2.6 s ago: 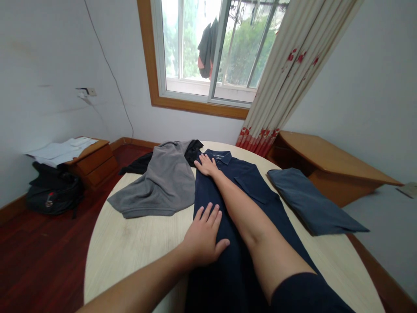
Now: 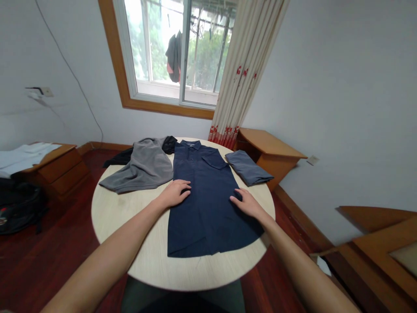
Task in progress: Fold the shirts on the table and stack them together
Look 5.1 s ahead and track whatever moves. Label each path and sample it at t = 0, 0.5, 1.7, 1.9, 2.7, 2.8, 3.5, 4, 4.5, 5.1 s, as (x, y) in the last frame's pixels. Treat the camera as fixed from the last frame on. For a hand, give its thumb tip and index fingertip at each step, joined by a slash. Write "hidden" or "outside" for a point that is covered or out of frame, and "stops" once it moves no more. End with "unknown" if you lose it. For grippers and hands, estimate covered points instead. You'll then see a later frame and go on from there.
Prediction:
navy blue collared shirt: (207, 196) (205, 195) (200, 194) (200, 194) (198, 195) (198, 195) (200, 196) (198, 191) stops
left hand: (189, 191)/(191, 189) (191, 194)/(193, 193) (211, 215)/(216, 213) (214, 217)/(216, 216) (218, 222)/(219, 219) (216, 224)/(222, 220) (222, 239)/(222, 240) (209, 203)/(213, 200) (214, 212)/(215, 206) (216, 220)/(220, 206)
right hand: (229, 196)/(232, 189) (239, 204)/(238, 194) (221, 175)/(219, 174) (218, 163)/(219, 161) (195, 163)/(197, 156) (193, 164)/(195, 157) (197, 171)/(199, 164) (209, 220)/(205, 198) (210, 188)/(206, 180) (195, 153)/(199, 148)

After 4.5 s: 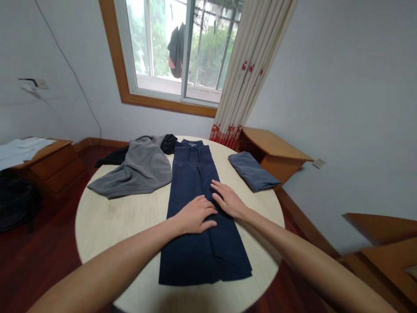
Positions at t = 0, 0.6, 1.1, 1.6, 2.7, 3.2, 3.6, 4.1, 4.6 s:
navy blue collared shirt: (199, 196) (199, 196) (197, 192) (196, 192) (201, 202) (203, 208) (211, 201) (203, 184) (203, 187)
left hand: (216, 224)/(218, 216) (219, 235)/(224, 217) (220, 235)/(224, 216) (219, 236)/(224, 218) (169, 201)/(180, 192) (170, 215)/(184, 214) (185, 184)/(181, 188) (176, 188)/(173, 182) (173, 207)/(173, 196)
right hand: (212, 195)/(208, 186) (196, 154)/(201, 149) (201, 145)/(203, 145) (202, 169)/(198, 164) (222, 189)/(216, 183) (227, 216)/(221, 218) (229, 185)/(228, 190) (222, 198)/(224, 194) (222, 207)/(225, 206)

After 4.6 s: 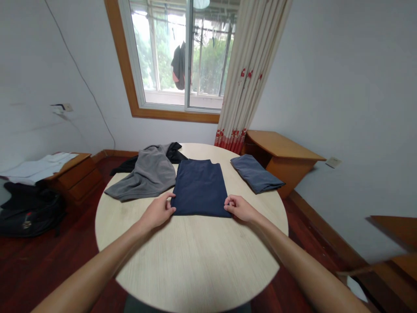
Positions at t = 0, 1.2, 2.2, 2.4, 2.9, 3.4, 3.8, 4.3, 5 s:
navy blue collared shirt: (199, 188) (203, 205) (201, 197) (201, 197) (201, 197) (201, 197) (201, 197) (201, 197) (204, 207)
left hand: (176, 208)/(176, 198) (178, 180)/(178, 175) (201, 213)/(199, 199) (201, 211)/(199, 198) (197, 210)/(196, 196) (196, 215)/(196, 201) (203, 194)/(202, 185) (192, 184)/(190, 175) (174, 212)/(189, 205)
right hand: (223, 208)/(226, 207) (220, 179)/(218, 174) (200, 201)/(204, 190) (200, 204)/(204, 191) (210, 205)/(211, 193) (215, 214)/(215, 199) (206, 196)/(203, 185) (206, 182)/(208, 174) (229, 198)/(223, 190)

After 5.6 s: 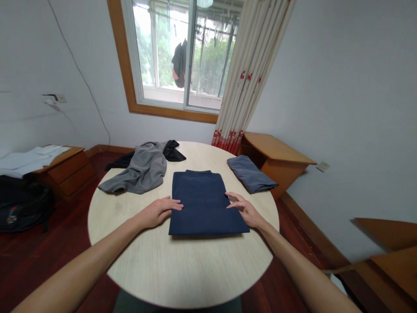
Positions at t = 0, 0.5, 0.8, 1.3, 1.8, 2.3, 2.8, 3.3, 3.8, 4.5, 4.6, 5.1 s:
navy blue collared shirt: (203, 204) (198, 181) (199, 182) (199, 187) (198, 190) (198, 191) (197, 193) (197, 192) (199, 192) (197, 205) stops
left hand: (173, 212)/(183, 212) (181, 178)/(178, 173) (182, 190)/(179, 180) (179, 199)/(177, 182) (181, 190)/(176, 178) (178, 180)/(175, 174) (173, 184)/(171, 177) (198, 195)/(196, 185) (185, 186)/(183, 179) (182, 191)/(176, 194) (182, 190)/(177, 193) (194, 194)/(195, 188)
right hand: (230, 209)/(226, 210) (220, 177)/(222, 173) (220, 188)/(221, 180) (221, 192)/(223, 186) (222, 184)/(224, 180) (217, 182)/(215, 177) (217, 184)/(215, 179) (197, 189)/(198, 180) (215, 183)/(218, 178) (217, 186)/(218, 187) (218, 186)/(218, 187) (204, 188)/(202, 180)

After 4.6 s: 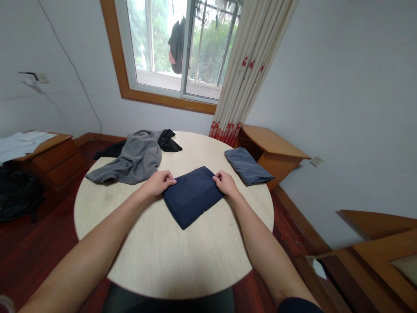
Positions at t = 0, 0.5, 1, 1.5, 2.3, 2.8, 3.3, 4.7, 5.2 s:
navy blue collared shirt: (193, 197) (195, 199) (195, 194) (192, 189) (195, 183) (194, 192) (188, 207) (246, 159) (256, 153)
left hand: (177, 181)/(172, 184) (190, 185)/(191, 179) (189, 188)/(186, 176) (206, 214)/(205, 192) (180, 179)/(177, 172) (178, 178)/(172, 169) (180, 172)/(177, 171) (187, 180)/(187, 180) (173, 166)/(172, 161)
right hand: (214, 177)/(215, 179) (200, 179)/(198, 171) (200, 176)/(202, 169) (203, 177)/(206, 170) (180, 211)/(179, 196) (195, 184)/(197, 175) (194, 184)/(197, 186) (236, 157)/(242, 155) (201, 175)/(204, 169)

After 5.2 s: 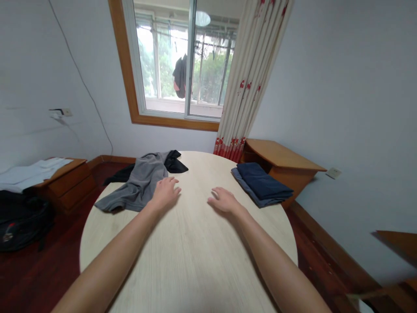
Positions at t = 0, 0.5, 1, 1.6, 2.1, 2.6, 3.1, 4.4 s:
gray shirt with black print: (140, 183) (140, 179) (142, 185) (164, 197) (172, 205) (197, 204) (189, 203) (193, 200)
left hand: (180, 189)/(179, 184) (160, 188)/(158, 186) (164, 173)/(164, 173) (207, 210)/(208, 208) (192, 192)/(194, 193) (179, 192)/(178, 177) (180, 194)/(178, 181) (178, 197)/(171, 200)
right hand: (209, 198)/(212, 190) (210, 205)/(211, 195) (209, 205)/(210, 194) (211, 187)/(198, 189) (204, 198)/(202, 189) (254, 181)/(255, 172) (211, 203)/(218, 180) (237, 190)/(237, 181)

